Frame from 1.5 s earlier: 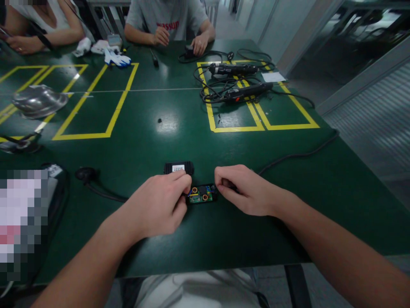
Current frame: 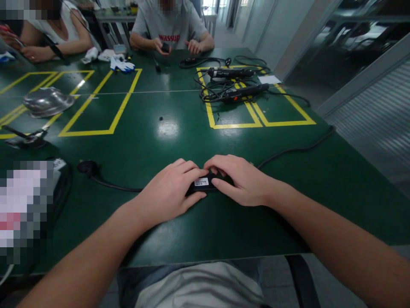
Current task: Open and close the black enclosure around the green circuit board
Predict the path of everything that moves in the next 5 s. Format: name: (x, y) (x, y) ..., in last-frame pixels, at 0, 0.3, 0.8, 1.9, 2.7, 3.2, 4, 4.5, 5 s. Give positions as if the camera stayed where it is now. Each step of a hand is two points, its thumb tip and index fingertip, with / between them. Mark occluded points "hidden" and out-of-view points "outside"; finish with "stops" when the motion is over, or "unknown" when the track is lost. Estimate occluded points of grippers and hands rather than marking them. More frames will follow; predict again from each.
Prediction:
black enclosure cover with white label: (202, 182) (202, 180) (185, 160) (186, 161) (203, 178) (202, 181) (202, 181) (202, 180) (201, 178)
left hand: (202, 194)/(207, 177) (202, 192)/(205, 175) (185, 167)/(184, 162) (181, 186)/(181, 190) (200, 185)/(206, 172) (201, 192)/(208, 174) (192, 163)/(196, 158) (194, 164)/(195, 154) (193, 163)/(194, 152)
right hand: (213, 182)/(206, 177) (208, 192)/(201, 175) (215, 184)/(221, 179) (221, 182)/(225, 183) (212, 195)/(197, 152) (208, 193)/(205, 177) (207, 167)/(197, 156) stops

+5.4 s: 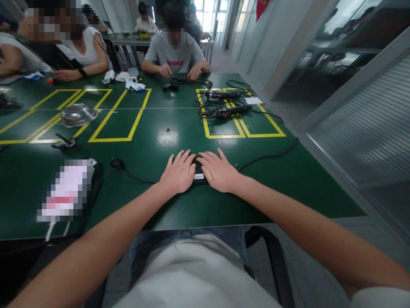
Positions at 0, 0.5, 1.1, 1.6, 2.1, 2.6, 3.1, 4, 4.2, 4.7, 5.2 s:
black enclosure cover with white label: (199, 177) (199, 177) (199, 177) (185, 163) (186, 164) (186, 164) (186, 164) (202, 180) stops
left hand: (193, 164)/(195, 157) (192, 165)/(196, 157) (202, 184)/(202, 174) (185, 167)/(188, 162) (193, 172)/(186, 179) (192, 172)/(187, 180) (189, 173)/(187, 179) (200, 187)/(205, 177) (200, 187)/(204, 177) (171, 175)/(172, 160) (65, 185)/(50, 174)
right hand: (203, 167)/(195, 160) (202, 167)/(195, 161) (206, 166)/(200, 168) (207, 166)/(206, 170) (204, 171)/(213, 179) (206, 170)/(215, 180) (208, 171)/(213, 181) (210, 168)/(213, 174) (208, 170)/(212, 176) (205, 177)/(209, 180) (207, 177)/(211, 181)

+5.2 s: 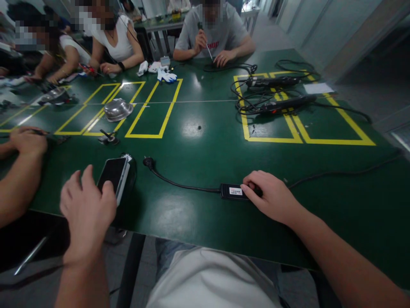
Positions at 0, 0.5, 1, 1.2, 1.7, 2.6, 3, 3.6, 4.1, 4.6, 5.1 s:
black enclosure cover with white label: (236, 192) (237, 190) (232, 191) (230, 191) (222, 164) (224, 167) (224, 167) (224, 167) (225, 166) (232, 180) (231, 178)
left hand: (106, 178)/(96, 166) (235, 203)/(240, 185) (231, 202)/(235, 189) (230, 201)/(233, 189) (224, 170)/(225, 159) (216, 176)/(209, 185) (213, 173)/(209, 183) (215, 176)/(210, 184) (223, 168)/(223, 158) (233, 186)/(232, 176) (234, 187)/(231, 177)
right hand: (241, 186)/(246, 192) (243, 183)/(244, 190) (246, 180)/(240, 184) (244, 178)/(241, 183) (239, 179)/(243, 186) (248, 177)/(247, 190) (252, 176)/(248, 188) (248, 176)/(247, 187) (249, 170)/(246, 175) (251, 166)/(244, 168) (244, 167)/(244, 171)

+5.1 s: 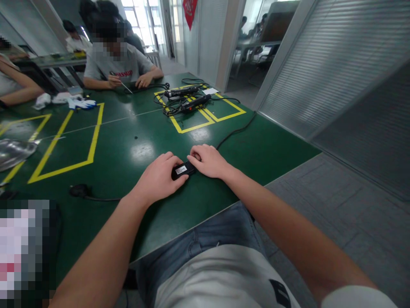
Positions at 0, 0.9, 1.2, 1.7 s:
black enclosure cover with white label: (181, 170) (168, 161) stops
left hand: (185, 176)/(181, 170) (171, 160)/(166, 156) (167, 172)/(160, 185) (167, 170)/(163, 186)
right hand: (188, 157)/(190, 160) (188, 158)/(196, 166) stops

